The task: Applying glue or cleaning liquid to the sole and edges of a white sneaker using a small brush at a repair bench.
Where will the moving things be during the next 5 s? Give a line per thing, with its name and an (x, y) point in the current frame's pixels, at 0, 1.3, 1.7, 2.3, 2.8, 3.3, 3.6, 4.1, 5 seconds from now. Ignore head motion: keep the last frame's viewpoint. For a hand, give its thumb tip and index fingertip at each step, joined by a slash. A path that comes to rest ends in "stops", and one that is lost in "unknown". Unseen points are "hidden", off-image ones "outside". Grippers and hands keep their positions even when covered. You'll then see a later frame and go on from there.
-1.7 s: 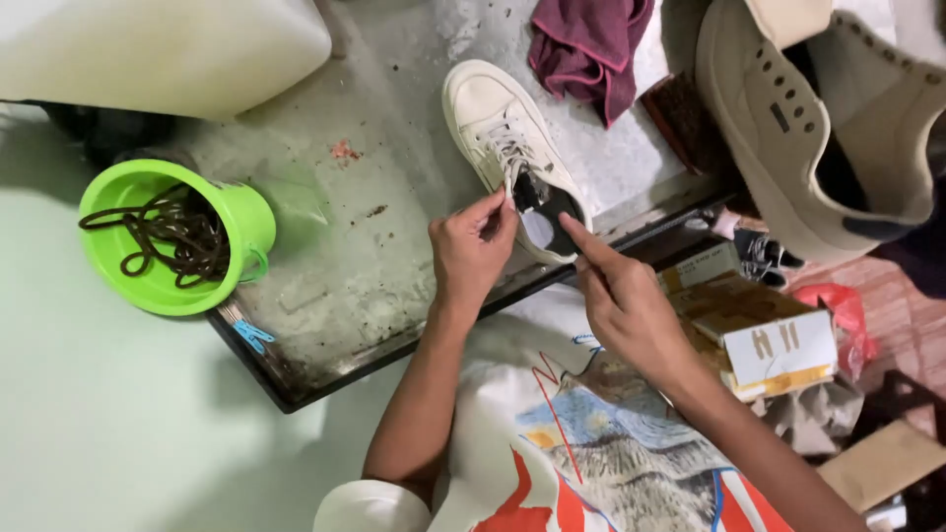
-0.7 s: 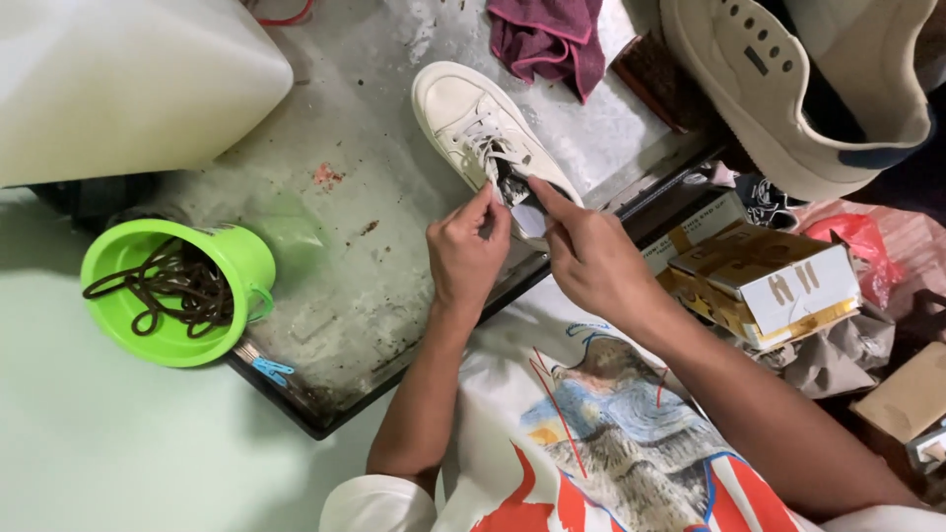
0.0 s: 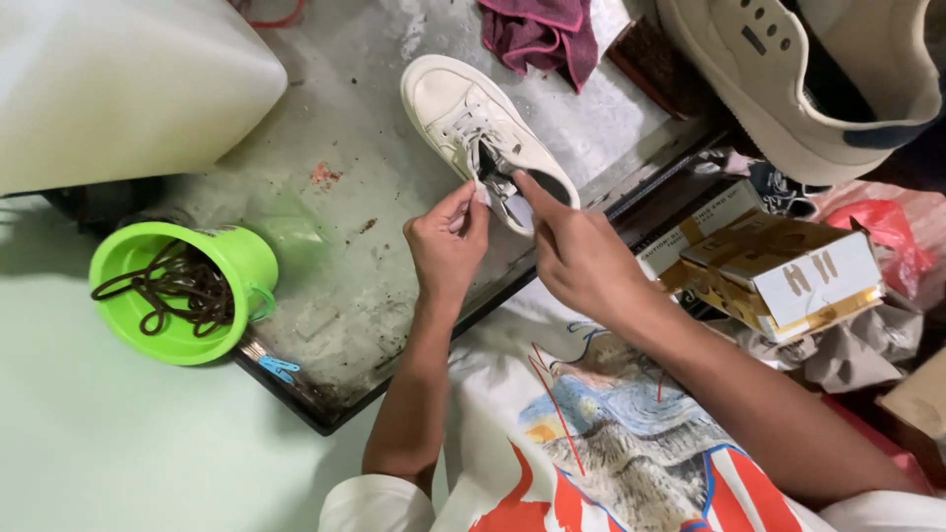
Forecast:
small black brush: (508, 170) (503, 167) (501, 159) (503, 177) (532, 178) (528, 183) (507, 199) (490, 190) (492, 190)
left hand: (476, 201)/(474, 179) (473, 197)/(472, 180) (473, 197)/(472, 181) (485, 200)/(481, 186) (499, 181)/(490, 175) (472, 180)/(476, 178) (469, 181)/(474, 179) (468, 183)/(473, 178) (462, 185)/(469, 180)
right hand: (551, 228)/(525, 176) (541, 228)/(516, 175) (541, 229)/(515, 174) (549, 252)/(521, 195) (603, 239)/(551, 181) (587, 251)/(554, 192) (556, 269)/(527, 206) (552, 268)/(505, 201) (546, 254)/(509, 202)

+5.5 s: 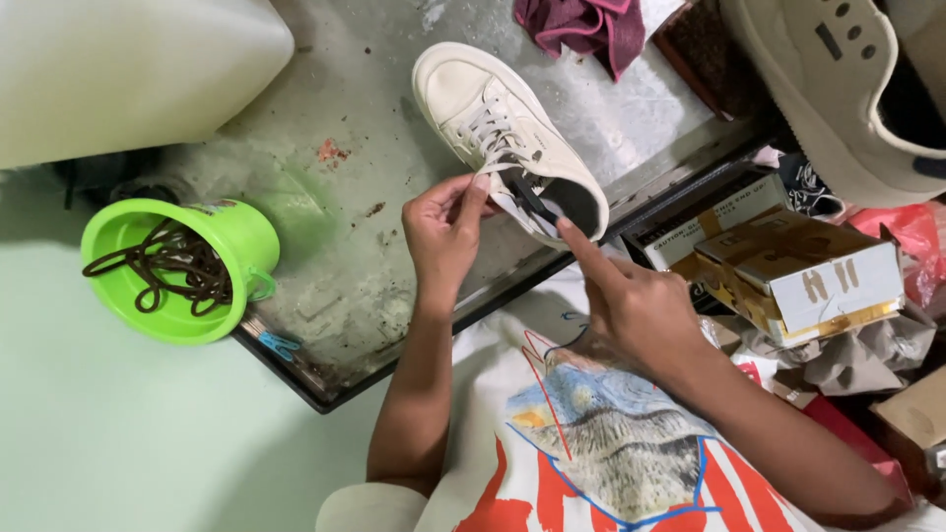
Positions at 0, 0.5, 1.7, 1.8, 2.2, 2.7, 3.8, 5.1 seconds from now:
white laced sneaker: (506, 140) (507, 141) (505, 127) (504, 126) (559, 132) (565, 125) (556, 120) (542, 119)
small black brush: (542, 211) (695, 177) (802, 301) (806, 307) (708, 284) (633, 183) (661, 158) hidden
left hand: (482, 180)/(488, 177) (517, 198)/(493, 180) (447, 281)/(433, 335) (441, 288)/(428, 339) (446, 254)/(422, 265) (483, 134)/(460, 169) (559, 140)/(539, 157) (534, 129)/(524, 141)
right hand: (603, 276)/(561, 224) (698, 225)/(698, 202) (620, 227)/(670, 279) (619, 232)/(668, 282) (575, 250)/(623, 295) (548, 224)/(590, 231) (733, 191)/(729, 205) outside

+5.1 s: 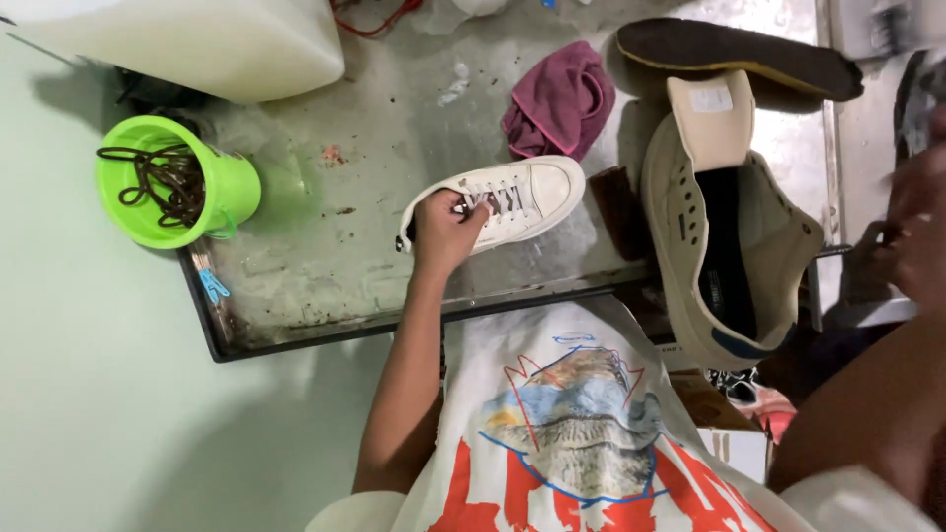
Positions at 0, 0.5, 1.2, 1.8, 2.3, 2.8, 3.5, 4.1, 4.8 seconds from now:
small black brush: hidden (528, 219) (526, 220) (522, 217) (539, 219) (544, 219) (543, 209) (572, 232) (590, 212)
right hand: (824, 255)/(810, 213) (560, 240)/(549, 227) (556, 243)/(547, 237) (557, 236)/(545, 229) (568, 237)/(555, 227) (564, 240)/(559, 234) (560, 240)/(560, 228) (587, 264)/(588, 255) (624, 228)/(610, 217)

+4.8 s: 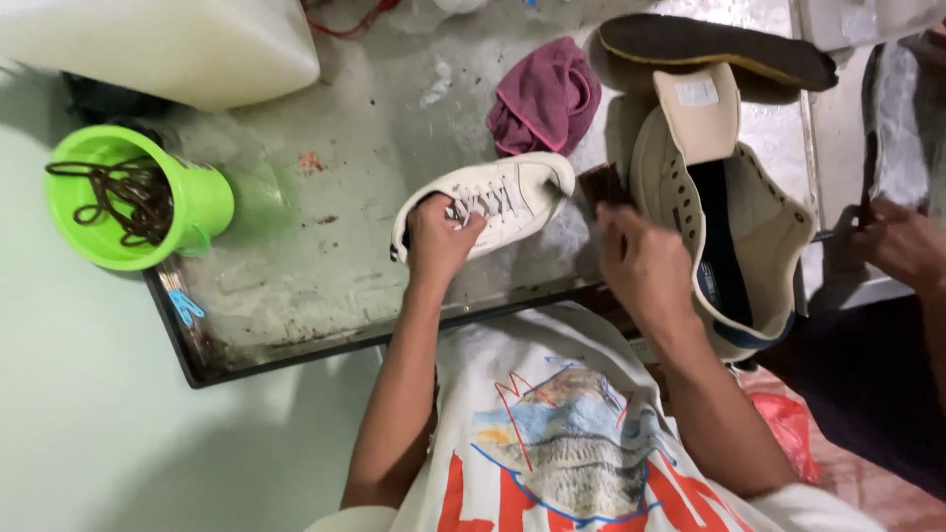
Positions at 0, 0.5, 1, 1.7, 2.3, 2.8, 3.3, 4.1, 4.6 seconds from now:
white laced sneaker: (488, 205) (487, 201) (488, 208) (498, 231) (463, 185) (432, 228) (430, 229) (414, 232) (422, 232)
small black brush: (578, 207) (583, 210) (621, 249) outside (766, 156) (633, 199) (454, 243) (466, 212) (450, 246)
left hand: (479, 217)/(466, 218) (476, 216)/(464, 217) (470, 264)/(432, 216) (452, 251)/(469, 210) (399, 205)/(387, 160) (365, 208)/(393, 179) (365, 222)/(394, 195) (344, 224)/(387, 186) (347, 224)/(387, 185)
right hand: (613, 220)/(599, 211) (617, 233)/(608, 225) (650, 280)/(641, 264) outside unknown

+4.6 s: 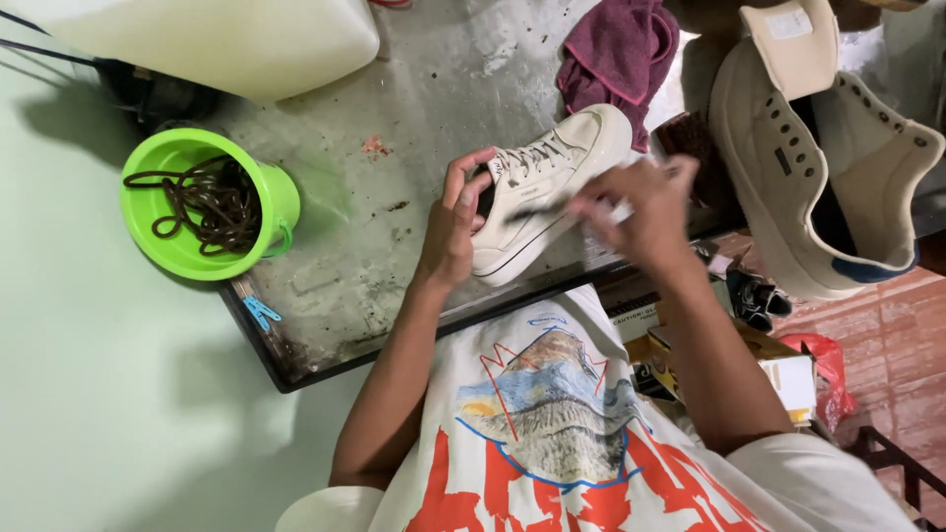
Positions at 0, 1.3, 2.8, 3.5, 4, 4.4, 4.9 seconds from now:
white laced sneaker: (544, 192) (556, 193) (555, 212) (561, 190) (490, 182) (496, 188) (513, 183)
small black brush: (554, 208) (625, 176) outside outside outside (778, 129) (578, 183)
left hand: (476, 191)/(490, 149) (498, 204)/(509, 176) (493, 268)/(507, 244) (517, 224)/(521, 204) (484, 221)/(493, 218) (495, 238)/(503, 235) (539, 241)/(534, 238)
right hand: (569, 202)/(580, 196) (648, 178)/(660, 175) outside outside outside (802, 132)/(792, 122) (610, 192)/(613, 186)

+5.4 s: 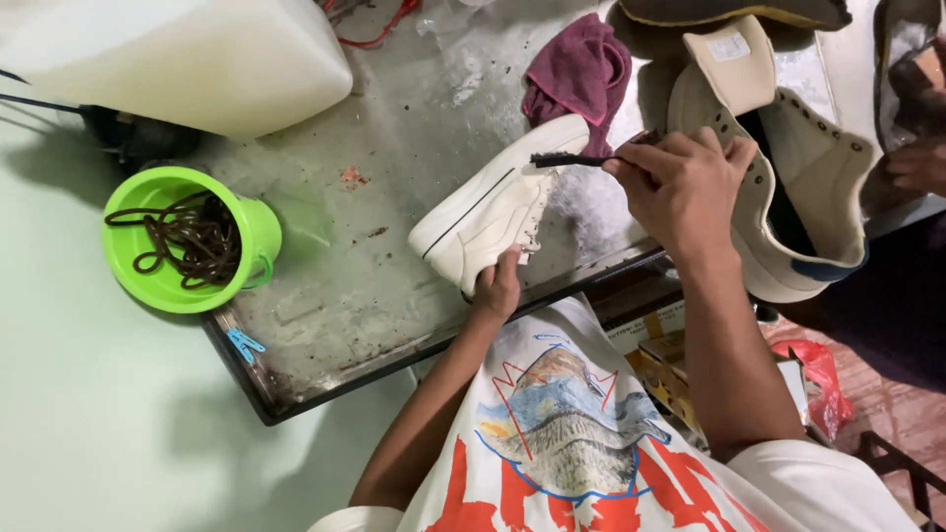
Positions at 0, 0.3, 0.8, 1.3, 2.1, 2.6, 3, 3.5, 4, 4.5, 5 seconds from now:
white laced sneaker: (492, 205) (501, 202) (490, 206) (498, 199) (475, 203) (470, 197) (481, 201) (481, 192) (492, 189) stops
small black brush: (579, 160) (536, 190) (566, 186) (583, 165) (552, 169) (555, 148) (733, 100) outside (728, 59) (558, 184) (557, 174)
left hand: (521, 245)/(520, 264) (523, 244)/(532, 253) (515, 239)/(509, 278) (522, 233)/(534, 243) (503, 246)/(492, 234) (469, 232)/(465, 204) (469, 241)/(472, 206) (444, 257)/(458, 225) (469, 234)/(481, 208) (462, 226)/(470, 205) (465, 227)/(475, 206)
right hand: (621, 163)/(621, 161) (572, 193)/(571, 185) (591, 197)/(604, 183) (609, 170)/(617, 168) (576, 178)/(579, 172) (589, 150)/(594, 126) (767, 80)/(742, 97) outside (905, 80)/(890, 103) (583, 179)/(588, 181) (582, 169)/(592, 168)

